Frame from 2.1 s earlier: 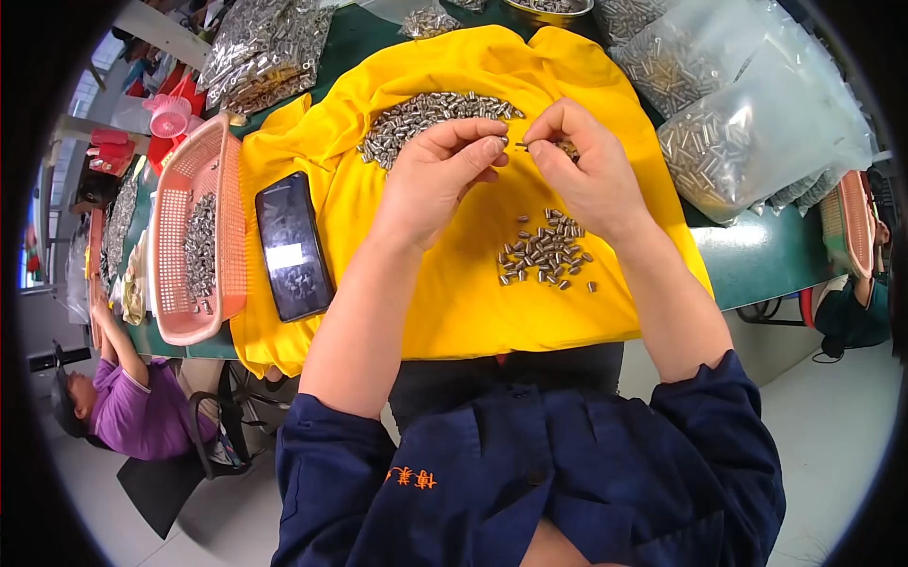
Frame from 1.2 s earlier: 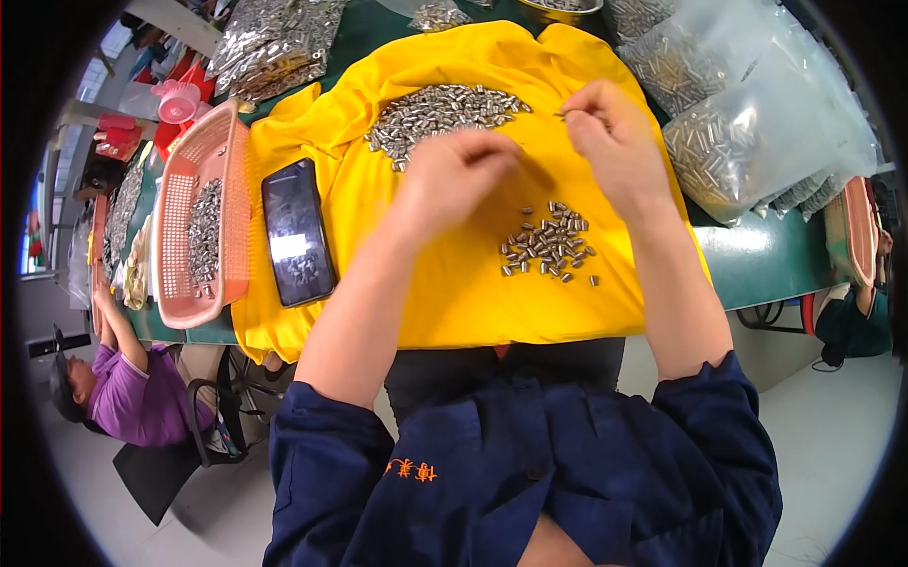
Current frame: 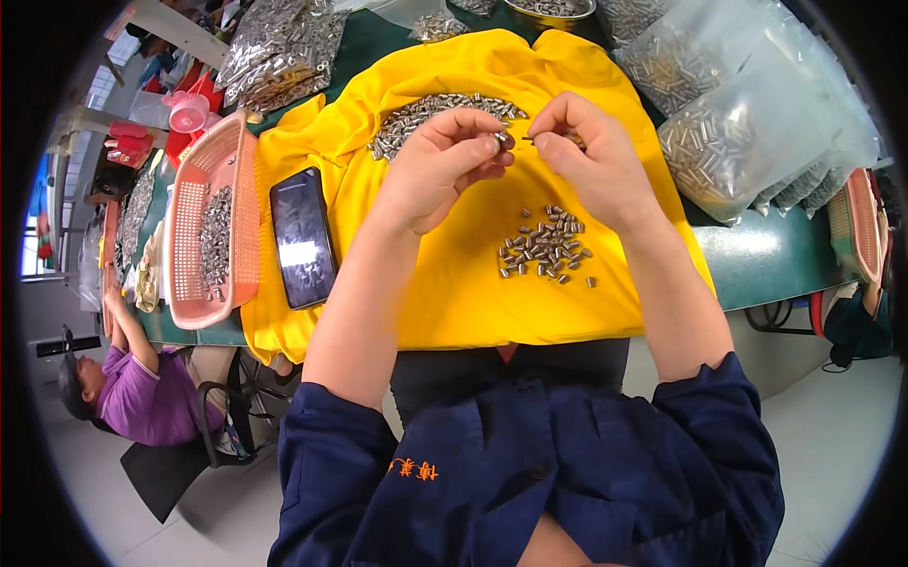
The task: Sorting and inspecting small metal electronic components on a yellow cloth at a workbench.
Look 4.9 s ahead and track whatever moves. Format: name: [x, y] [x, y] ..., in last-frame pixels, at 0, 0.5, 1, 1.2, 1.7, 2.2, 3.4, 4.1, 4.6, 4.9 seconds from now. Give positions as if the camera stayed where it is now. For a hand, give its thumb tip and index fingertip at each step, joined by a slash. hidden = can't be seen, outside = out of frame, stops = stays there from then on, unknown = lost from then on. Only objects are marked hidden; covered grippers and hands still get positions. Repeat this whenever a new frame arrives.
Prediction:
small thin metal pin: [528, 137] [524, 151] [537, 137] [543, 132] [526, 148] [523, 158] [532, 131] [518, 158] [533, 138] [523, 147]
small silver metal cap: [501, 137] [517, 152] [517, 152] [516, 151] [516, 151] [518, 160] hidden hidden hidden hidden
small silver metal cap: hidden hidden hidden hidden hidden hidden hidden [511, 158] [480, 144] [493, 149]
left hand: [490, 140]/[495, 127] [504, 152]/[510, 137] [511, 164]/[513, 153] [482, 148]/[483, 142] [494, 147]/[503, 133] [498, 153]/[506, 141] [448, 159]/[451, 152] [504, 163]/[506, 150] [483, 152]/[490, 143] [490, 152]/[498, 139]
right hand: [542, 138]/[540, 134] [538, 150]/[534, 143] [535, 163]/[532, 156] [551, 136]/[554, 127] [537, 150]/[535, 145] [538, 160]/[537, 152] [546, 132]/[546, 124] [533, 159]/[529, 153] [543, 141]/[545, 136] [537, 148]/[536, 143]

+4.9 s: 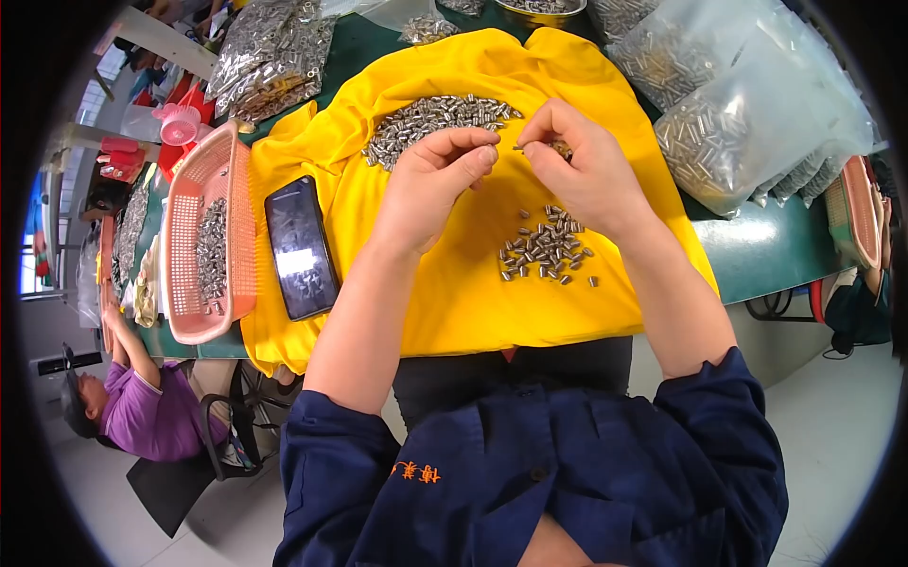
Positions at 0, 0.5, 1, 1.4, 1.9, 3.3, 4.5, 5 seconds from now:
small thin metal pin: [518, 147] [518, 156] [532, 140] [543, 128] [529, 133] [520, 146] [522, 150] [550, 113]
small silver metal cap: [487, 150] [511, 159] [508, 166] hidden hidden hidden hidden hidden
small silver metal cap: hidden hidden hidden hidden [462, 152] [497, 149] [504, 156] hidden
left hand: [485, 154]/[493, 141] [491, 158]/[498, 143] [490, 155]/[497, 146] [521, 208]/[537, 193] [452, 155]/[455, 148] [487, 158]/[496, 143] [490, 153]/[491, 146] [437, 186]/[438, 167]
right hand: [533, 148]/[531, 143] [529, 154]/[528, 150] [533, 164]/[530, 156] [555, 132]/[554, 125] [542, 137]/[541, 130] [535, 148]/[535, 141] [538, 140]/[537, 135] [562, 114]/[562, 108]

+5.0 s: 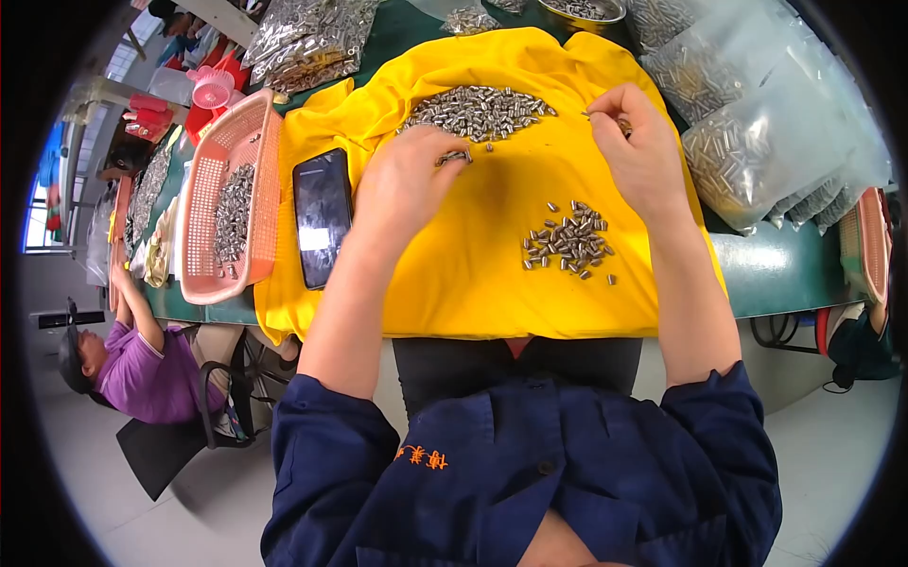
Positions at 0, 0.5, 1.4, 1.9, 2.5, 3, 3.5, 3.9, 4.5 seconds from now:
small thin metal pin: [586, 113] [571, 122] [564, 130] [547, 163] [556, 144] [546, 148] [547, 155] [580, 124] [563, 129]
left hand: [469, 172]/[472, 154] [456, 161]/[457, 149] [515, 193]/[519, 182] [530, 168]/[533, 154] [516, 159]/[521, 151] [514, 146]/[523, 135] [528, 153]/[534, 144] [550, 218]/[563, 207] [483, 148]/[483, 141]
right hand: [597, 115]/[597, 110] [584, 126]/[583, 120] [578, 135]/[577, 128] [564, 162]/[560, 158] [569, 150]/[569, 143] [561, 149]/[560, 144] [559, 159]/[558, 153] [592, 127]/[589, 120] [577, 133]/[576, 127]

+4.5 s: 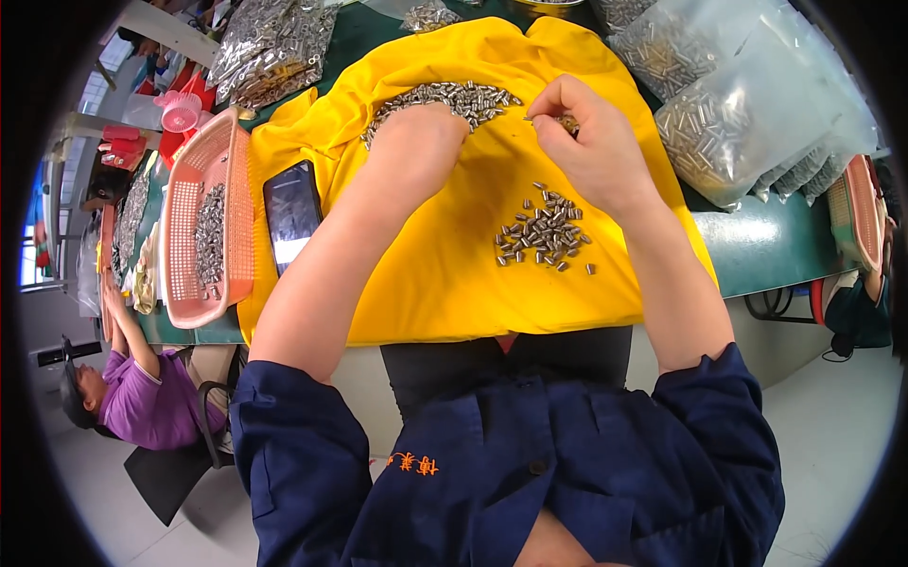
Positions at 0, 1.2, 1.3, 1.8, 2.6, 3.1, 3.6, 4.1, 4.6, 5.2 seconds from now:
small thin metal pin: [528, 119] hidden hidden [516, 140] [518, 139] [522, 136] [541, 107] [525, 127] [522, 141] [529, 127]
small silver metal cap: hidden hidden hidden [495, 139] [511, 141] [514, 137] hidden hidden hidden hidden
left hand: [451, 145]/[452, 138] [502, 151]/[509, 143] [500, 153]/[504, 146] [488, 145]/[493, 131] [491, 138]/[501, 128] [501, 143]/[508, 137] [476, 122]/[473, 113] [502, 144]/[503, 138] [503, 142]/[508, 132] [484, 136]/[488, 123]
right hand: [542, 122]/[542, 115] [525, 148]/[526, 146] [523, 147]/[527, 145] [531, 141]/[530, 136] [530, 138]/[529, 132] [532, 127]/[530, 127] [555, 107]/[554, 102] [544, 124]/[539, 119] [534, 138]/[531, 132] [541, 129]/[540, 123]

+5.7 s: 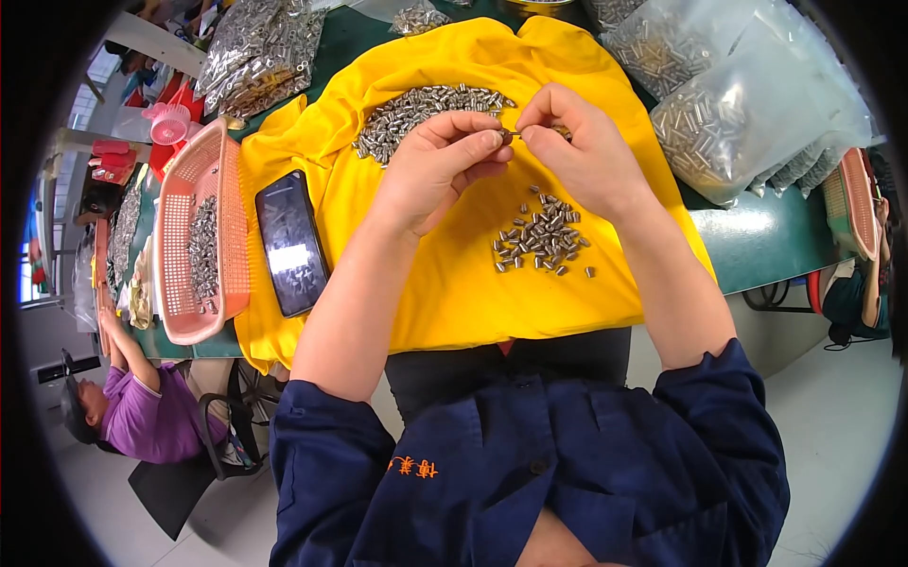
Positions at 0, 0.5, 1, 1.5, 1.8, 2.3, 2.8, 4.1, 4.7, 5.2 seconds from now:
small thin metal pin: [516, 133] [513, 140] [549, 103] [540, 105] [527, 119] [518, 142] [532, 119] [549, 103] [534, 112] [518, 140]
left hand: [489, 136]/[496, 125] [495, 137]/[501, 131] [511, 180]/[523, 166] [488, 126]/[481, 122] [493, 138]/[494, 129] [502, 147]/[505, 135] [470, 136]/[472, 131] [510, 186]/[515, 174] [477, 118]/[479, 112] [495, 146]/[501, 133]
right hand: [532, 132]/[530, 129] [528, 141]/[529, 136] [562, 104]/[557, 100] [556, 106]/[554, 101] [548, 116]/[546, 112] [530, 143]/[528, 138] [539, 126]/[540, 121] [557, 111]/[556, 104] [548, 115]/[548, 108] [535, 138]/[533, 132]

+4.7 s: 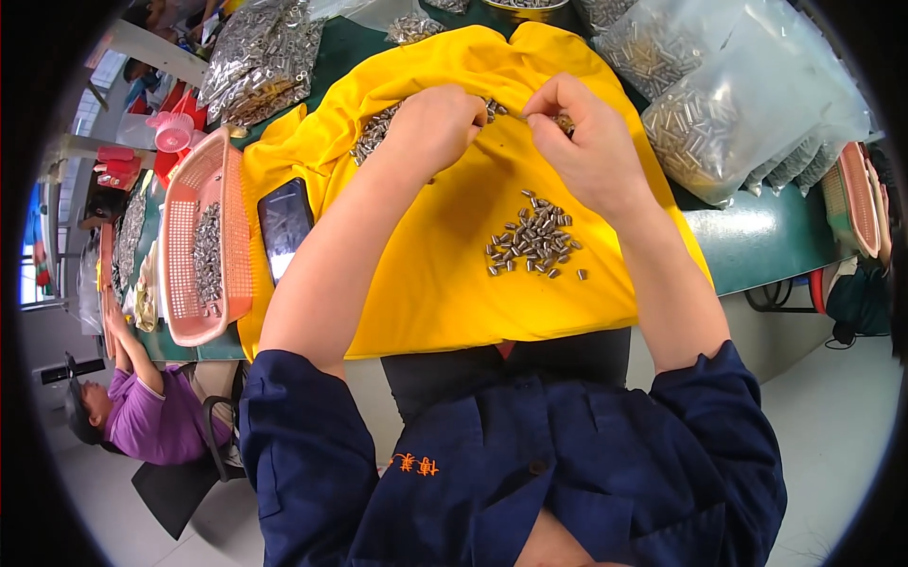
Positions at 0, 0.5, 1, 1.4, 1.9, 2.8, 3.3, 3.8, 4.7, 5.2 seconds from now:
small thin metal pin: [524, 118] [509, 145] [507, 143] [506, 141] [504, 139] hidden hidden [548, 103] [513, 128] [503, 151]
small silver metal cap: hidden [501, 148] [495, 143] [491, 139] [486, 135] hidden hidden hidden hidden hidden
small silver metal cap: hidden hidden hidden hidden hidden hidden hidden hidden [477, 141] [493, 153]
left hand: [472, 125]/[473, 118] [487, 151]/[492, 139] [490, 158]/[495, 148] [486, 150]/[485, 136] [475, 142]/[482, 125] [457, 156]/[466, 149] [449, 148]/[451, 135] [510, 201]/[518, 188] [465, 147]/[470, 137] [487, 157]/[489, 146]
right hand: [537, 120]/[537, 113] [525, 143]/[523, 137] [514, 154]/[516, 149] [518, 144]/[518, 138] [522, 137]/[523, 135] [490, 153]/[494, 147] [496, 151]/[499, 145] [556, 106]/[557, 99] [529, 126]/[527, 120] [516, 152]/[514, 147]

